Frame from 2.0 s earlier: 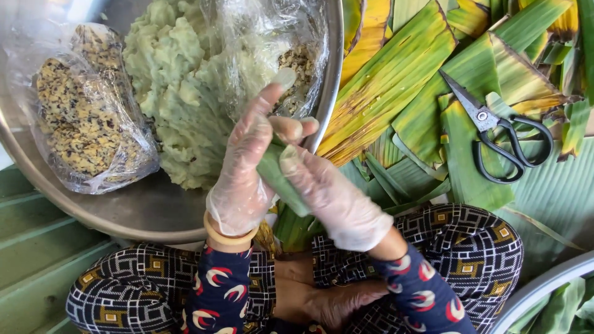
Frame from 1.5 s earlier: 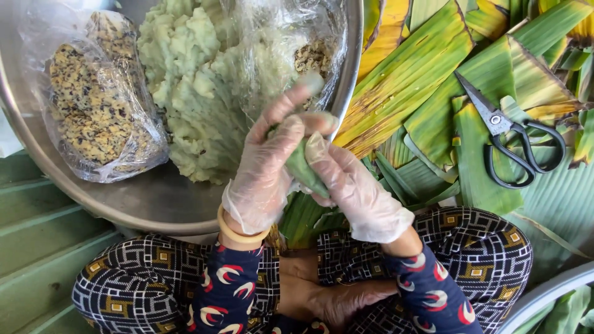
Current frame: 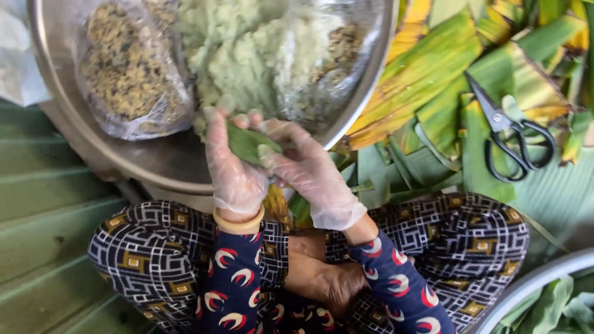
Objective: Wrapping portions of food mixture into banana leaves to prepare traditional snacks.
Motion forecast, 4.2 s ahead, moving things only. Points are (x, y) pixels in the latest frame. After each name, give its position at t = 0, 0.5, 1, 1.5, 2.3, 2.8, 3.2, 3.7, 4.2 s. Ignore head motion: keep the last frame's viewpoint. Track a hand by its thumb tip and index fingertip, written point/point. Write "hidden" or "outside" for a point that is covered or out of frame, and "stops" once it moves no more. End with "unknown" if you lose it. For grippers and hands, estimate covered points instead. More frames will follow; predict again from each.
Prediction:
wrapped banana leaf parcel: (251, 146) (237, 150) (252, 124) outside outside stops
small green banana leaf strip: (549, 37) (549, 37) (549, 37) (549, 37) (549, 37) (549, 37) (558, 23) outside (554, 26)
left hand: (216, 119)/(230, 107) (164, 125)/(189, 121) (205, 117)/(218, 90) (282, 119)/(290, 83) (277, 102)/(276, 71) (273, 104)/(268, 73) (277, 105)/(275, 79) (281, 109)/(276, 84) (273, 96)/(271, 67)
right hand: (265, 158)/(264, 134) (253, 152)/(254, 147) (291, 144)/(286, 99) outside (383, 85)/(406, 48) (469, 38)/(493, 6) (569, 40)/(577, 31) outside (583, 16)/outside

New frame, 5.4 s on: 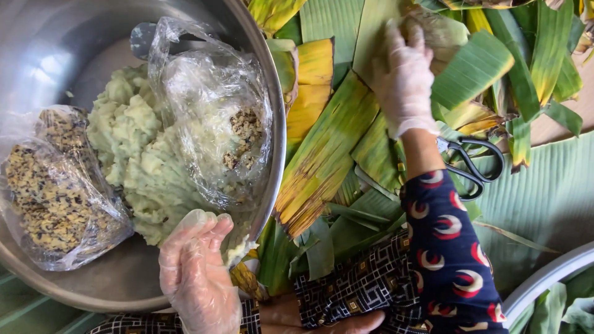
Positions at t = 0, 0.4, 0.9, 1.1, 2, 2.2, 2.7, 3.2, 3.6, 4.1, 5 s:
large green banana leaf sheet: hidden hidden hidden hidden outside outside outside (468, 19) outside (381, 91) (454, 58)
left hand: (201, 246)/(196, 224) (206, 246)/(203, 226) (412, 72)/(425, 52) outside outside outside (434, 30)/(435, 29) (427, 124)/(420, 92) (520, 10)/outside (323, 153)/(310, 133) (436, 114)/(425, 102)
right hand: (378, 70)/(385, 22) (357, 94)/(361, 86) (338, 164)/(342, 160) (358, 162)/(356, 155) (349, 179)/(354, 172) (344, 177)/(347, 174) (344, 164)/(347, 156) (365, 144)/(354, 123) (464, 79)/(425, 68) (496, 93)/(500, 101) (486, 94)/(440, 90)

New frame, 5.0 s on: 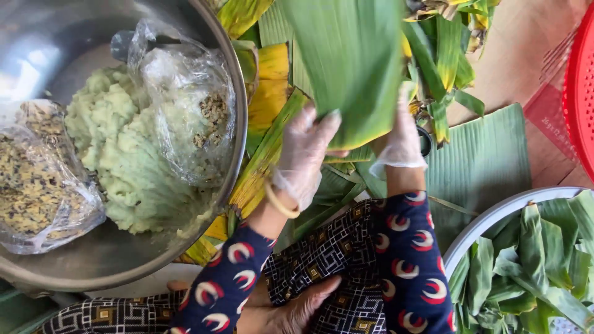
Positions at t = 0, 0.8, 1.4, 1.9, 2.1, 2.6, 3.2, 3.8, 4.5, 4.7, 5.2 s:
black-handled scissors: (420, 141) (420, 141) (384, 128) (380, 130) (379, 120) (304, 207) (330, 171) (385, 105) (284, 136) stops
large green banana leaf sheet: (353, 65) (356, 113) (247, 68) (221, 60) (194, 47) (181, 35) (240, 102) (303, 134) (280, 141) stops
portion of pale green dough: hidden hidden hidden hidden hidden hidden hidden hidden hidden (179, 185) (182, 233)
left hand: (335, 114)/(332, 104) (347, 121)/(336, 118) (264, 73)/(250, 65) (240, 62)/(216, 66) (213, 38)/(192, 43) (212, 73)/(193, 58) (269, 129)/(258, 119) (306, 157)/(286, 141) (82, 279)/(62, 268) (63, 276)/(41, 270) (63, 278)/(42, 269)
right hand: (394, 93)/(365, 92) (365, 122)/(375, 123) (387, 146)/(394, 123) (391, 149)/(400, 129) (388, 152)/(399, 120) (308, 241)/(305, 205) (339, 182)/(309, 206) (373, 138)/(390, 127) (150, 200)/(140, 190) (183, 205)/(194, 205) (178, 244)/(177, 212)

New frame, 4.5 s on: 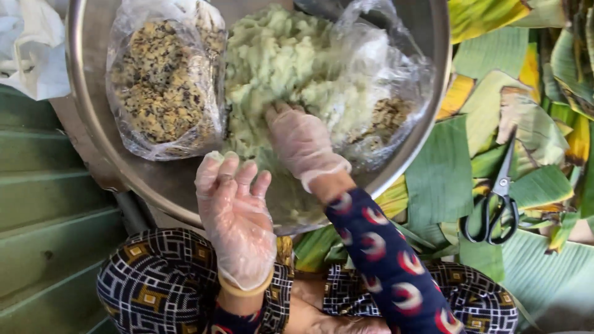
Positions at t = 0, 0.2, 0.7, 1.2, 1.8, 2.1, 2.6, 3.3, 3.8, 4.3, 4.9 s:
portion of pale green dough: hidden (285, 134) (283, 184) (290, 164) (300, 181) (289, 148) (313, 155) (294, 155) (302, 154) (314, 149) (309, 149)
pinch of speckled bean filling: hidden hidden hidden hidden hidden hidden hidden hidden hidden (365, 131) (312, 149)
left hand: (228, 184)/(209, 161) (204, 169)/(183, 148) (209, 172)/(190, 150) (238, 162)/(226, 143) (265, 148)/(261, 130) (278, 127)/(300, 107) (310, 137)/(313, 120) (284, 139)/(282, 130) (298, 137)/(303, 125) (296, 141)/(316, 118) (295, 136)/(303, 119)
right hand: (272, 135)/(269, 119) (279, 154)/(286, 160) (277, 193)/(283, 160) (268, 194)/(279, 178) (304, 184)/(302, 183) (298, 156)/(289, 129) (320, 150)/(310, 140) (340, 166)/(331, 159) (382, 109)/(376, 110) (365, 144)/(354, 132) (317, 148)/(308, 126)

